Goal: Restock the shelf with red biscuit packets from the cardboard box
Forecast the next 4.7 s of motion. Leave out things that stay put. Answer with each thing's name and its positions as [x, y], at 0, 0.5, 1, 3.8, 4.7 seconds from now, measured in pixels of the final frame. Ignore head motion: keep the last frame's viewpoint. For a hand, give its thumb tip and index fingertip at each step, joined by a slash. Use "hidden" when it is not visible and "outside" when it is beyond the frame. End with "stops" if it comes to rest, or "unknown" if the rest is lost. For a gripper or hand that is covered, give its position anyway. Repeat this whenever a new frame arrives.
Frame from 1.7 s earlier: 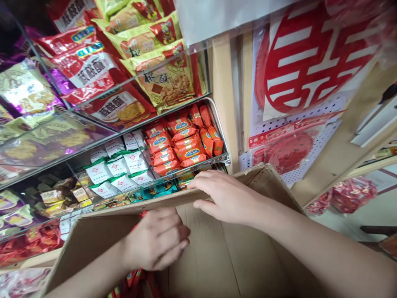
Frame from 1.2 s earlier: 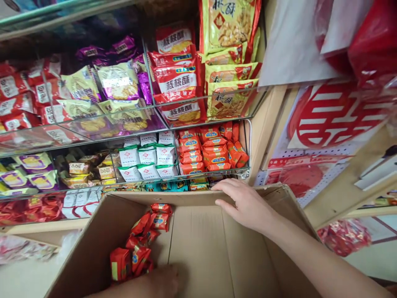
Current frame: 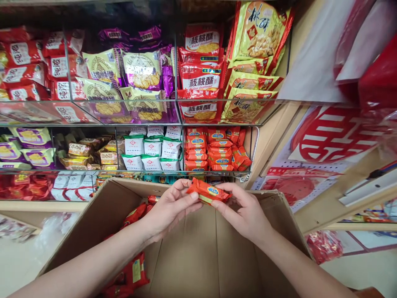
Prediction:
red biscuit packet: [209, 192] [207, 192] [210, 146] hidden hidden
left hand: [196, 189]/[194, 186] [206, 194]/[198, 172] [203, 150]/[203, 147] [228, 132]/[221, 128] [155, 226]/[163, 221]
right hand: [216, 202]/[214, 190] [218, 204]/[215, 194] [225, 193]/[221, 185] [227, 200]/[223, 198] unknown

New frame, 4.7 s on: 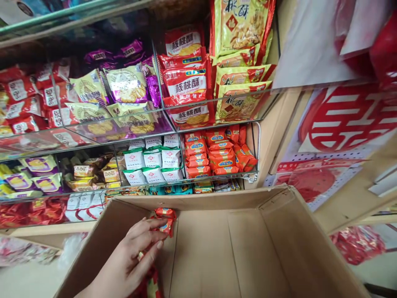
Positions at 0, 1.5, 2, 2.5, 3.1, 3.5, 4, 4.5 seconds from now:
red biscuit packet: hidden hidden hidden hidden hidden [152, 232] [159, 225] [190, 212]

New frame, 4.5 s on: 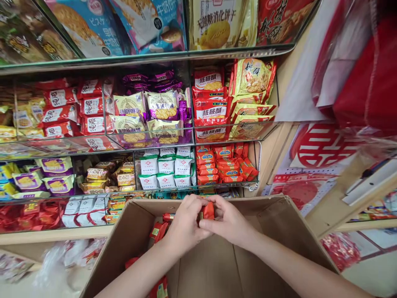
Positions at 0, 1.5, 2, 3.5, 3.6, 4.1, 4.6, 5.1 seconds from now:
red biscuit packet: [208, 212] [210, 214] [232, 154] hidden hidden hidden hidden hidden
left hand: [215, 227]/[212, 209] [211, 225]/[205, 197] [174, 190]/[175, 186] [169, 190]/[171, 189] stops
right hand: [203, 220]/[204, 206] [214, 216]/[214, 189] [232, 156]/[236, 152] [206, 158]/[199, 149] [205, 156]/[199, 149] [204, 155]/[201, 152] [205, 155]/[203, 154] [216, 162]/[218, 159]

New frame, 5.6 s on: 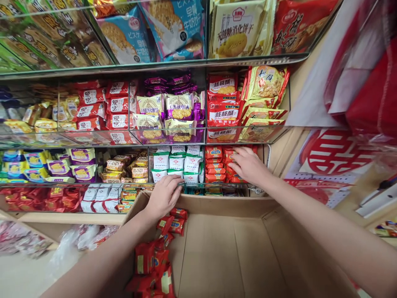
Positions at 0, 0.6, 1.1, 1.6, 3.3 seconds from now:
red biscuit packet: hidden hidden [219, 223] [236, 206] [236, 153]
left hand: [179, 190]/[184, 186] [156, 269]/[172, 255] [228, 210]/[219, 212] [245, 224]/[240, 211] [234, 156]/[228, 146]
right hand: [230, 164]/[230, 161] [247, 217]/[247, 218] [233, 237]/[226, 208] [248, 208]/[237, 209] [254, 266]/[248, 267]

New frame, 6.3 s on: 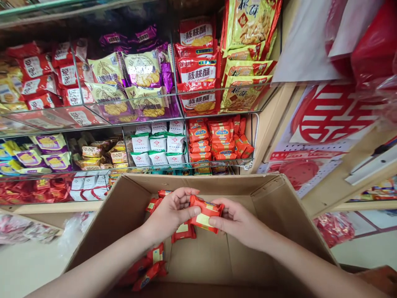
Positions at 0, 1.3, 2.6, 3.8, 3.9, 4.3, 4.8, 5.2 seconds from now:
red biscuit packet: [205, 214] [207, 125] hidden hidden hidden hidden hidden hidden
red biscuit packet: [184, 231] [184, 231] [184, 231] [202, 211] [204, 205] [212, 194] [207, 195] [208, 192]
left hand: [203, 210]/[199, 195] [202, 123]/[205, 125] [207, 127]/[205, 122] [205, 203]/[203, 189] [200, 192]/[200, 184] [197, 187]/[201, 184] [205, 194]/[198, 180] [214, 197]/[213, 198]
right hand: [209, 221]/[206, 212] [228, 209]/[222, 204] [228, 217]/[226, 222] [204, 214]/[205, 212] [206, 203]/[206, 207] [213, 200]/[211, 193] [218, 197]/[214, 185] [217, 195]/[224, 199]

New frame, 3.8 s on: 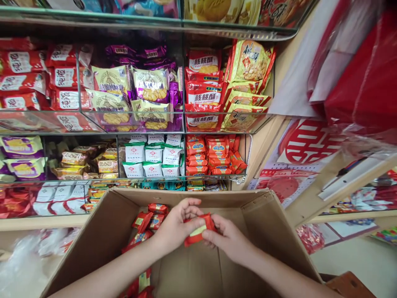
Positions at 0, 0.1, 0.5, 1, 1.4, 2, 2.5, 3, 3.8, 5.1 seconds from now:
red biscuit packet: [198, 229] [201, 223] [210, 211] [205, 212] [206, 209] [214, 149] hidden hidden hidden hidden
left hand: [205, 221]/[201, 205] [201, 210]/[199, 200] [198, 205]/[200, 201] [206, 213]/[197, 196] [214, 215]/[212, 216] [219, 159]/[213, 154] [217, 135]/[218, 136] [218, 134]/[216, 136] [230, 149]/[227, 133] [226, 152]/[223, 135]
right hand: [202, 233]/[202, 230] [206, 222]/[204, 225] [213, 218]/[210, 210] [218, 215]/[213, 202] [218, 213]/[223, 217] [214, 228]/[219, 235] [216, 240]/[221, 246] [217, 250]/[222, 256] [216, 256]/[221, 260] [220, 265]/[223, 269]

